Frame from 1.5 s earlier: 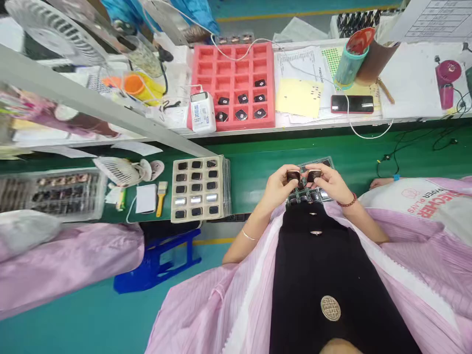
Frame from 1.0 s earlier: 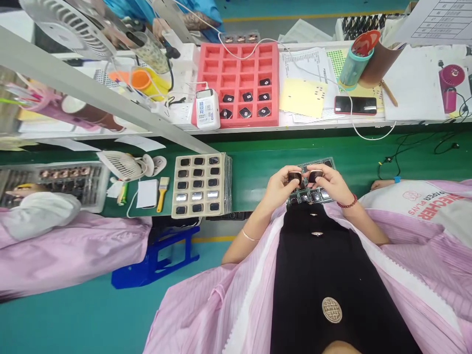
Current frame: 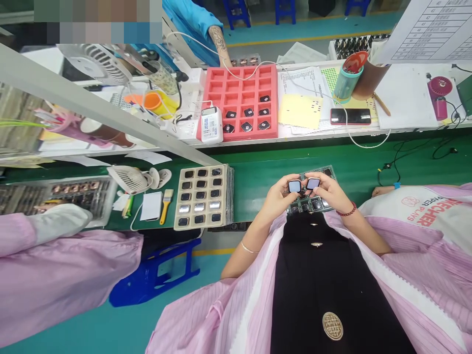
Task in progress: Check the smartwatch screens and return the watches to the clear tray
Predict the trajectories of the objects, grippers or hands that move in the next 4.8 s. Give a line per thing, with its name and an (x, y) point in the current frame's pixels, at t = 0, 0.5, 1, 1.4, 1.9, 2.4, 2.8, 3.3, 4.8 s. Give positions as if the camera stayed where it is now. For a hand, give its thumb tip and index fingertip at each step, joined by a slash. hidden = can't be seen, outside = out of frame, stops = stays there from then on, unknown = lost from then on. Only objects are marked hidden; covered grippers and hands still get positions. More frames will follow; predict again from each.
left hand: (301, 194)/(300, 178) (300, 192)/(298, 179) (300, 193)/(297, 178) (298, 189)/(296, 181) (295, 183)/(294, 185) (295, 185)/(294, 179) (297, 190)/(295, 178) stops

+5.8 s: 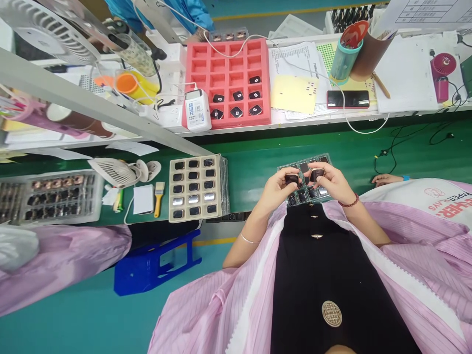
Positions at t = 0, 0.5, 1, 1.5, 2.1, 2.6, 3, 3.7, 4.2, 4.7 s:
square smartwatch with black screen: (291, 179) (296, 176) (287, 164) (298, 171) (296, 171) (296, 171) (296, 173) (294, 176) (296, 174) (303, 183)
square smartwatch with black screen: (317, 174) (318, 172) (327, 161) (320, 167) (317, 169) (317, 168) (317, 170) (316, 175) (319, 175) (321, 173)
left hand: (302, 184)/(299, 173) (307, 186)/(299, 166) (281, 158)/(298, 164) (302, 176)/(302, 160) (300, 176)/(301, 162) (301, 177)/(302, 165) (302, 180)/(302, 166) (301, 176)/(300, 172) (302, 180)/(302, 166) (297, 195)/(314, 175)
right hand: (314, 179)/(308, 167) (313, 184)/(313, 160) (334, 157)/(314, 162) (312, 173)/(313, 160) (310, 174)/(311, 163) (310, 175)/(311, 163) (310, 176)/(311, 165) (312, 175)/(309, 170) (313, 183)/(312, 170) (319, 176)/(315, 165)

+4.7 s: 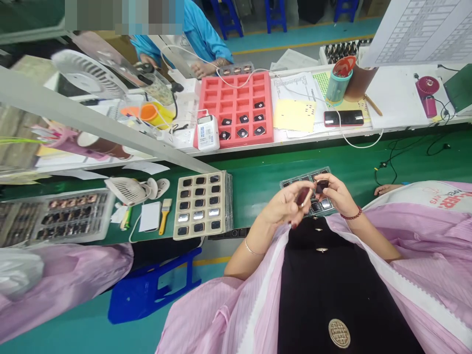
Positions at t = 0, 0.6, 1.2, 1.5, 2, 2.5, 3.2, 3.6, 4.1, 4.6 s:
square smartwatch with black screen: (304, 197) (301, 190) (289, 177) (292, 180) (289, 182) (285, 184) (300, 180) (301, 177) (301, 185) (300, 181)
square smartwatch with black screen: (322, 186) (349, 204) (324, 212) (314, 178) (327, 177) (346, 177) (320, 181) (319, 178) (318, 184) (315, 181)
left hand: (299, 208)/(315, 189) (299, 212)/(313, 180) (298, 183)/(293, 172) (300, 187)/(296, 173) unknown
right hand: (320, 189)/(316, 179) (371, 205)/(336, 191) (346, 205)/(306, 193) (312, 183)/(306, 171) unknown

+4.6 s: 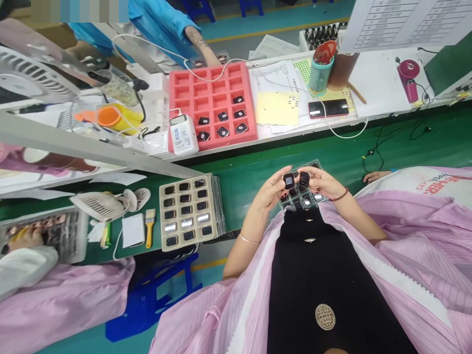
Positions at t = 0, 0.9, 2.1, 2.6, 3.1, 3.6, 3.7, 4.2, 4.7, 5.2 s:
square smartwatch with black screen: hidden hidden hidden hidden (293, 174) (274, 177) (274, 177) (281, 177) (277, 182) (258, 190)
square smartwatch with black screen: hidden hidden hidden hidden (312, 171) (295, 170) (293, 172) (300, 172) (300, 177) (281, 186)
left hand: (288, 182)/(292, 168) (293, 181)/(291, 171) (288, 179)/(287, 173) (307, 171)/(308, 167) (297, 173)/(296, 170) (271, 180)/(277, 167) (272, 179)/(277, 168) (285, 183)/(285, 170) (283, 185)/(283, 175) (265, 194)/(266, 187)

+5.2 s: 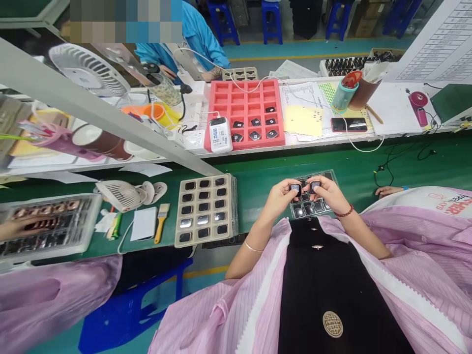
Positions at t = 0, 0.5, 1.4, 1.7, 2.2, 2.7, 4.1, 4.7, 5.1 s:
square smartwatch with black screen: (294, 188) (281, 196) (329, 186) (324, 187) (308, 191) (311, 185) (321, 183) (315, 181) (317, 180)
square smartwatch with black screen: (316, 186) (302, 195) (349, 182) (342, 183) (325, 188) (328, 180) (336, 181) stops
left hand: (301, 191)/(301, 186) (286, 200)/(287, 193) (332, 188)/(332, 181) (331, 191)/(328, 183) (312, 183)/(312, 182) (318, 191)/(316, 176) (327, 185)/(326, 179) (323, 184)/(319, 176) (326, 185)/(322, 175)
right hand: (310, 188)/(307, 182) (296, 197)/(294, 191) (344, 185)/(340, 178) (340, 189)/(334, 177) (326, 184)/(318, 181) (326, 187)/(321, 175) (334, 183)/(328, 178) stops

